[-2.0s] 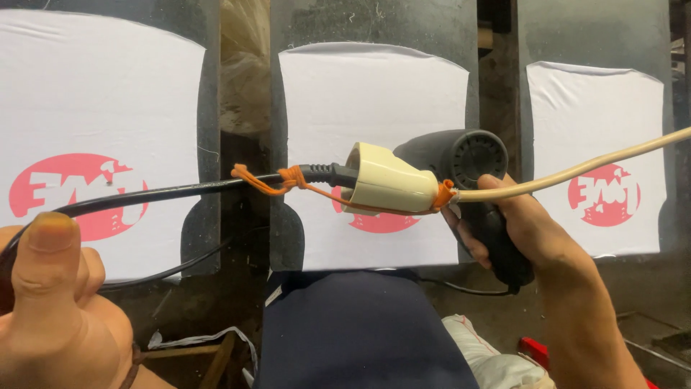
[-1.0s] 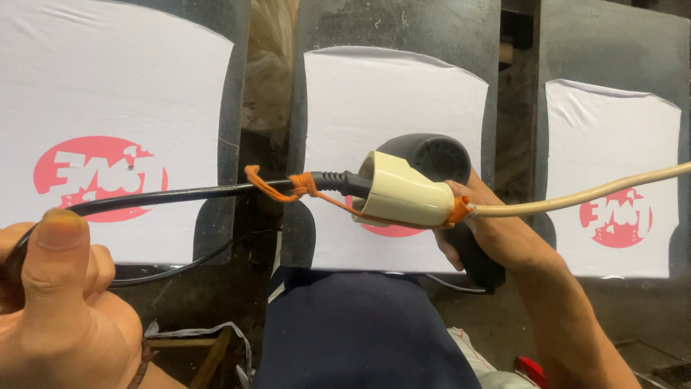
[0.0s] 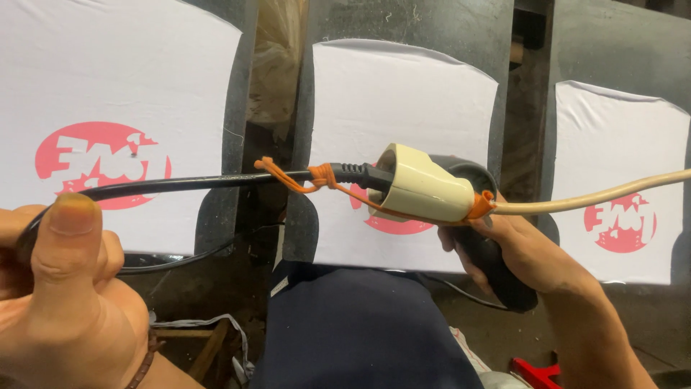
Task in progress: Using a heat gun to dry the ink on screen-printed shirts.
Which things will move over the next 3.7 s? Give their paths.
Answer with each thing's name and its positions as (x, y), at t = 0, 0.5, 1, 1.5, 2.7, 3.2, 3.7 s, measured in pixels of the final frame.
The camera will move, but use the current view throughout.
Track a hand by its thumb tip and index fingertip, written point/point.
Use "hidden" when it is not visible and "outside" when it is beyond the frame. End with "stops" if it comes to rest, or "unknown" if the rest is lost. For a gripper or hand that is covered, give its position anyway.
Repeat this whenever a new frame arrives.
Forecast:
black heat gun: (470, 205) (435, 236) (472, 222) (444, 258) (485, 267) (506, 258) (517, 280)
black power cord: (173, 184) (163, 162) (159, 152) (171, 142) hidden hidden (187, 126)
cream extension socket with cable: (425, 187) (423, 176) (424, 164) (427, 162) hidden hidden (414, 150)
left hand: (69, 195)/(63, 269) (40, 166)/(28, 276) (41, 166)/(35, 254) (62, 148)/(57, 232) unknown
right hand: (469, 213)/(451, 257) (440, 221)/(428, 267) (479, 225)/(457, 242) (475, 268)/(441, 248) (510, 286)/(462, 254) (526, 282)/(490, 254) (535, 277)/(520, 252)

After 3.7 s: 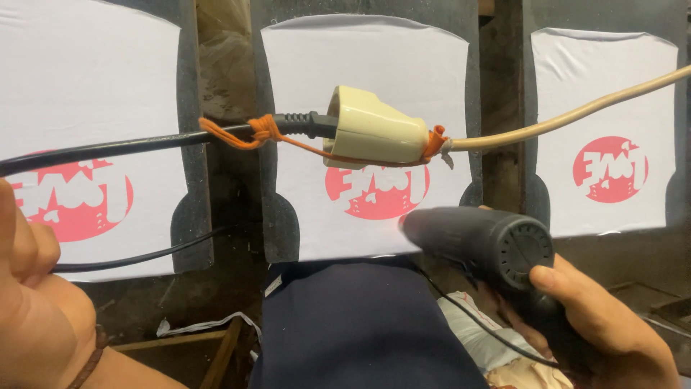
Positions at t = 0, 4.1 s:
black heat gun: (502, 251) (531, 242)
right hand: (518, 247)/(503, 220) (567, 278)/(497, 268)

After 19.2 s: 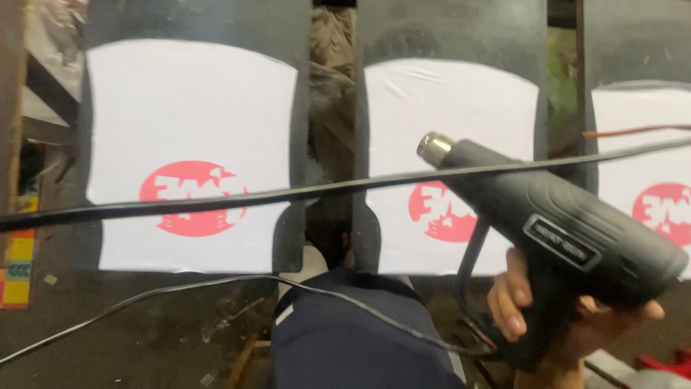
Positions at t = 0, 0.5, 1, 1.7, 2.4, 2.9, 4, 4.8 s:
black heat gun: (556, 238) (237, 210) (178, 180) (184, 167) (181, 197) (191, 170) (185, 159) (114, 157)
black power cord: hidden (25, 223) outside outside (5, 173) outside outside outside
right hand: (656, 314)/(535, 251) (248, 258)/(248, 251) (179, 225)/(178, 187) (183, 211)/(184, 187) (171, 238)/(182, 245) (178, 212)/(193, 195) (170, 200)/(186, 174) (104, 207)/(118, 201)

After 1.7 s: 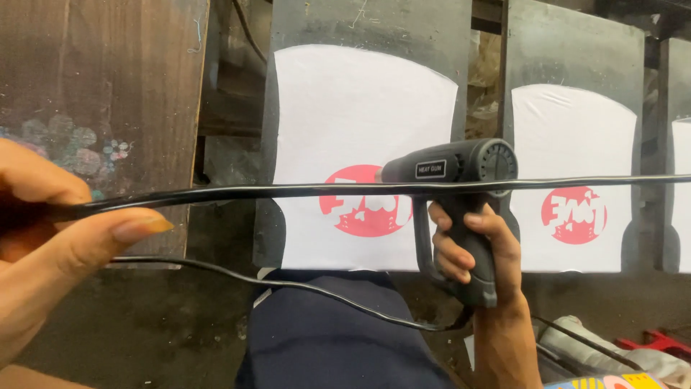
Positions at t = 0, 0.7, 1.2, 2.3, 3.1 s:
black heat gun: (459, 178) (461, 205) (475, 183) (459, 172) (430, 170)
black power cord: (292, 190) (297, 179) (296, 168) (308, 171) (306, 199)
left hand: (138, 251)/(74, 268) (138, 203)/(70, 218) (147, 197)/(69, 232) (177, 193)/(100, 206) (189, 215)/(121, 226)
right hand: (467, 218)/(445, 195) (467, 242)/(455, 247) (470, 219)/(460, 204) (449, 208)/(443, 184) (427, 215)/(412, 208)

